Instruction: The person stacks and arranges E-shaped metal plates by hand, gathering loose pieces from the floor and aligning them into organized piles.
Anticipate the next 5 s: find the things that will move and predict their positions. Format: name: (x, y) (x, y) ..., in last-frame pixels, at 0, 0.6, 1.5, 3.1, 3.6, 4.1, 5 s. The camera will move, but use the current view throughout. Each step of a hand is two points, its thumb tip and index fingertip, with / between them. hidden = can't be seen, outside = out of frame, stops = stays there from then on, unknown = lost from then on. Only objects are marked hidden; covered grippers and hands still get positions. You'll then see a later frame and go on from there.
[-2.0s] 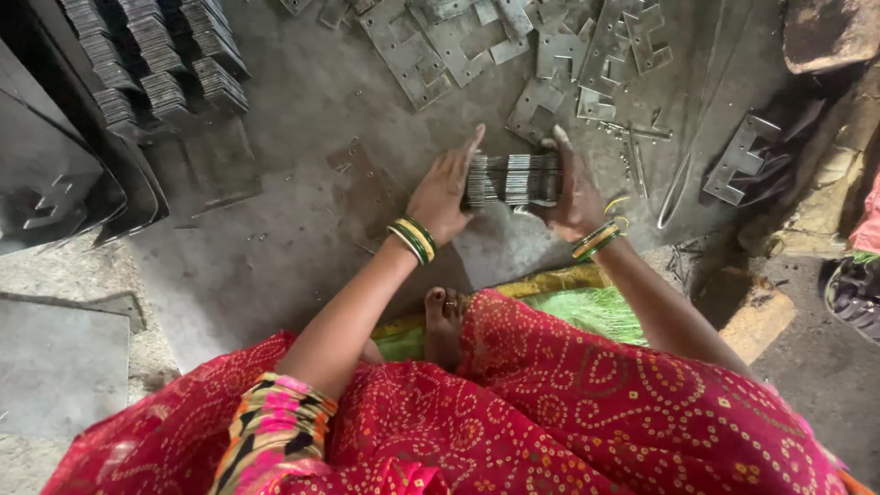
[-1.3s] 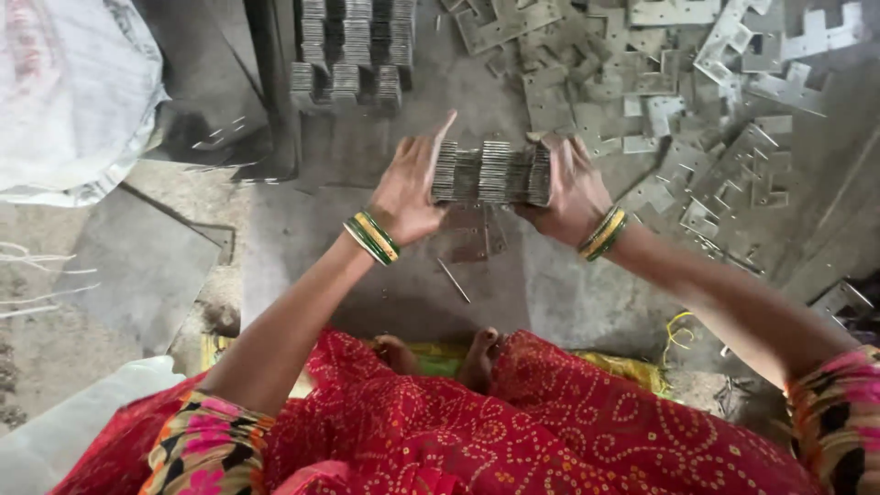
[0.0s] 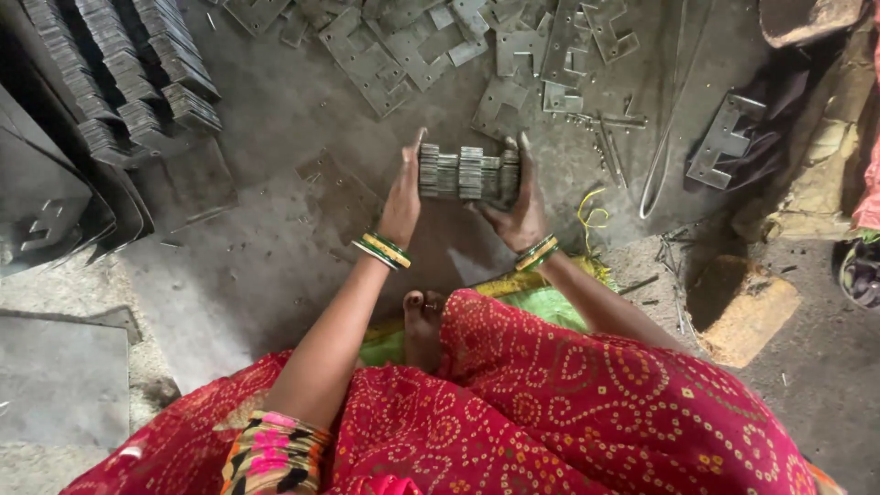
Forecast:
short stack of E-shaped metal plates: (469, 173) (468, 173) (477, 175) (430, 185) (412, 171) (420, 208) (130, 201)
left hand: (414, 175)/(413, 145) (437, 159)/(416, 160) (454, 166)/(433, 151) unknown
right hand: (471, 206)/(527, 137) (466, 204)/(516, 138) (469, 208)/(514, 137) (458, 214)/(450, 147) (431, 200)/(430, 157) (420, 238)/(430, 193) (156, 243)/(100, 179)

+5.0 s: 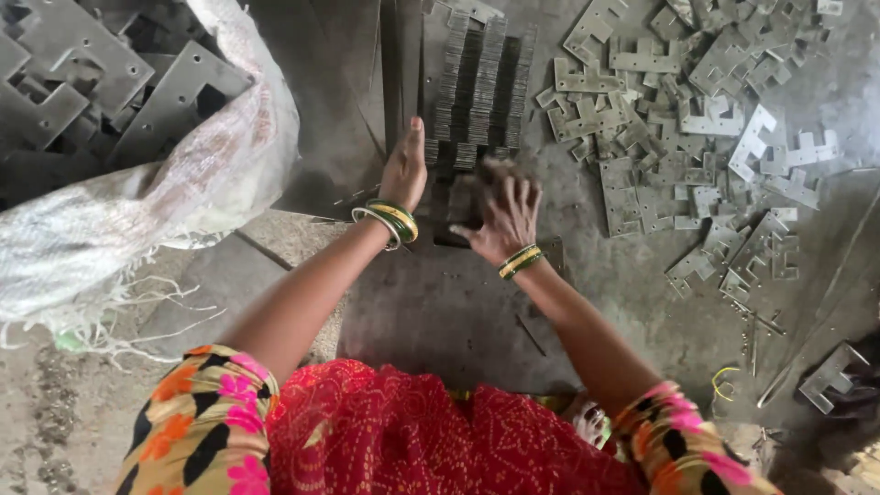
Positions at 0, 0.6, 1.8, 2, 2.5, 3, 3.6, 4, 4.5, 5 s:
short stack of E-shaped metal plates: (470, 197) (478, 178) hidden hidden hidden hidden hidden hidden hidden hidden
long metal tongs: (829, 302) (829, 302) (829, 302) (829, 302) hidden hidden (783, 263) (844, 189) outside outside
left hand: (420, 125)/(418, 128) (433, 127)/(430, 110) (398, 248)/(402, 237) (370, 232)/(378, 221) (375, 211)/(381, 197) (372, 193)/(375, 187) (493, 275)/(497, 242) (563, 232)/(553, 182) (590, 167)/(562, 109) (587, 175)/(561, 120)
right hand: (452, 229)/(473, 176) (459, 207)/(538, 131) (532, 280)/(578, 242) (535, 279)/(582, 241) (532, 283)/(581, 234) (582, 284)/(604, 249) (718, 326)/(736, 328) (755, 274)/(769, 272) (640, 29)/(655, 19) (677, 60)/(678, 68)

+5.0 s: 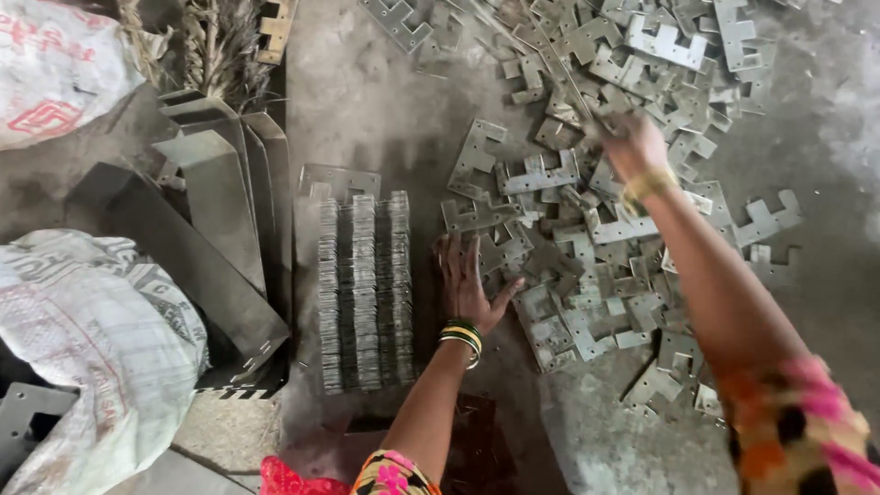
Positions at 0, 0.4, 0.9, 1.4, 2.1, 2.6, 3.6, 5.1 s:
long metal tongs: (553, 66) (615, 216) (489, 99) (696, 45) (621, 31) (651, 251) hidden (517, 280)
left hand: (521, 283)/(474, 233) (518, 268)/(464, 225) (517, 271)/(462, 227) (519, 281)/(468, 233) (521, 292)/(468, 238) (517, 281)/(460, 231) (539, 299)/(485, 240) outside
right hand: (590, 121)/(599, 121) (687, 305)/(689, 288) (530, 152)/(539, 138) (679, 90)/(700, 78) (625, 52)/(630, 45) (705, 380)/(715, 347) (719, 157)/(738, 147) (553, 264)/(548, 239)

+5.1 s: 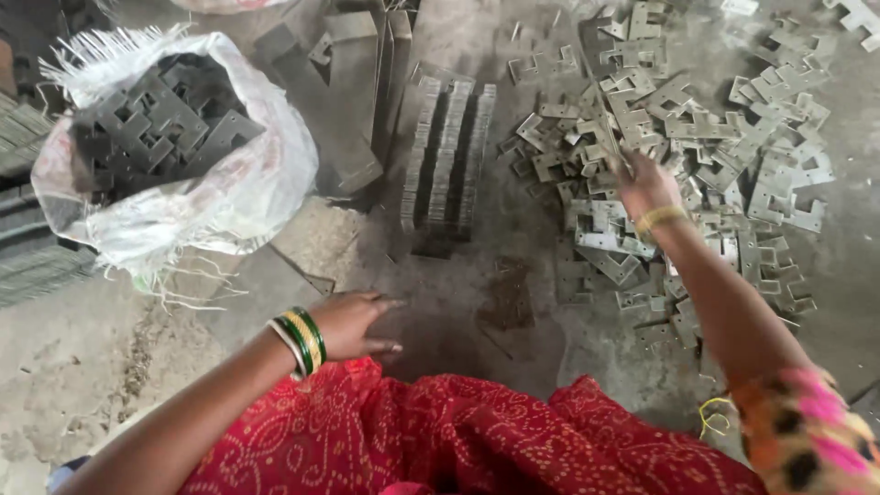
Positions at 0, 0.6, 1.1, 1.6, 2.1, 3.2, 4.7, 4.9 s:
long metal tongs: (598, 99) (610, 169) (588, 114) (703, 204) (619, 154) (646, 246) (855, 365) (855, 365)
shiny E-shaped metal plate: hidden hidden hidden hidden hidden hidden (560, 254) (587, 250)
left hand: (397, 354)/(399, 299) (438, 473)/(483, 378) (394, 410)/(422, 371) (394, 440)/(433, 378) (383, 430)/(403, 364) (409, 441)/(437, 380) (548, 254)/(545, 246) (572, 282)/(568, 285)
right hand: (617, 165)/(617, 152) (646, 225)/(657, 209) (624, 148)/(638, 135) (728, 291)/(747, 290) (628, 194)/(640, 186) (722, 325)/(727, 325) (702, 343)/(726, 315) (712, 343)/(745, 318)

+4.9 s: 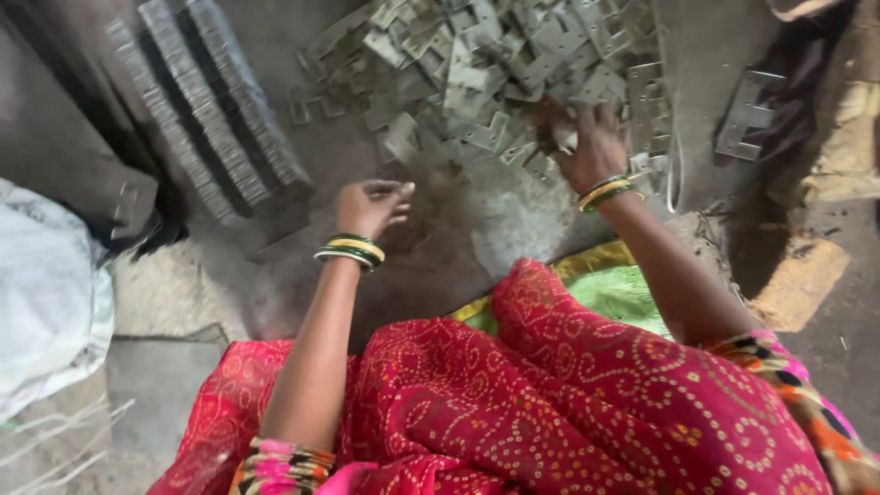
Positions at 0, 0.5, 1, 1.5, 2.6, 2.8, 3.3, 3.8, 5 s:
long metal tongs: (668, 110) (668, 110) (668, 110) (667, 45) (735, 45) stops
thin bunch of E-shaped metal plates: hidden hidden (423, 204) (458, 202) (488, 161) (487, 166) (492, 169) (491, 171) (490, 181)
left hand: (406, 185)/(407, 188) (427, 173)/(433, 158) (428, 197)/(435, 180) (460, 188)/(453, 168) (442, 128)/(498, 136) (458, 138)/(499, 146) (452, 125)/(518, 142) (454, 136)/(510, 150) (451, 138)/(499, 150)
right hand: (558, 152)/(571, 111) (566, 152)/(556, 143) (578, 155)/(566, 144) (625, 139)/(665, 98) (641, 128)/(617, 101) (646, 141)/(617, 101) (623, 137)/(641, 104) (670, 110)/(678, 93) (563, 171)/(565, 147)

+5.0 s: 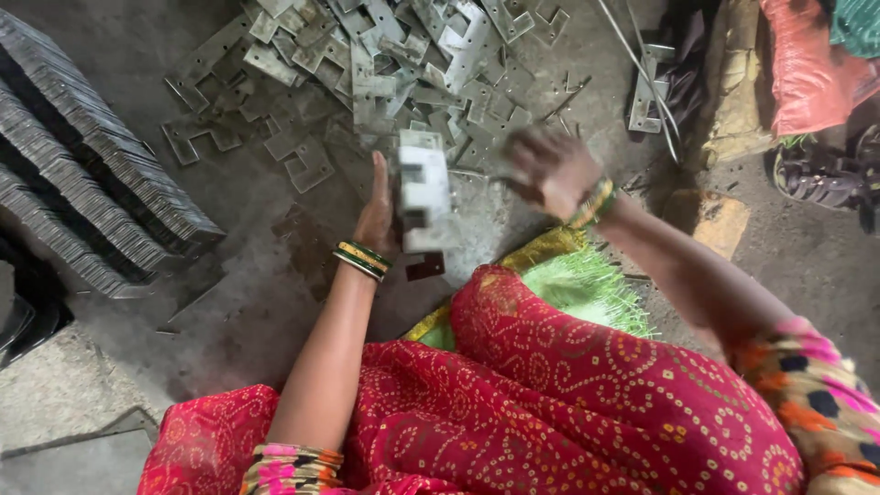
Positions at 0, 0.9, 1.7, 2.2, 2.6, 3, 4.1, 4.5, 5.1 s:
thin bunch of E-shaped metal plates: (424, 193) (417, 188) (405, 176) (409, 177) (405, 182) (402, 190) (399, 207) stops
E-shaped metal plate: hidden hidden hidden (462, 29) (415, 122) hidden hidden hidden hidden
left hand: (375, 153)/(429, 159) (362, 157)/(427, 163) (356, 156)/(420, 161) (349, 154)/(416, 153) (342, 166)/(397, 153) (340, 178)/(404, 163) (347, 190)/(383, 178) (359, 196)/(360, 189) (346, 184)/(399, 173)
right hand: (496, 174)/(495, 150) (497, 106)/(478, 84) (471, 74)/(463, 52) (466, 77)/(481, 39) (469, 100)/(461, 83) (467, 55)/(439, 17) (497, 122)/(458, 93) (488, 117)/(474, 91) (487, 148)/(481, 127)

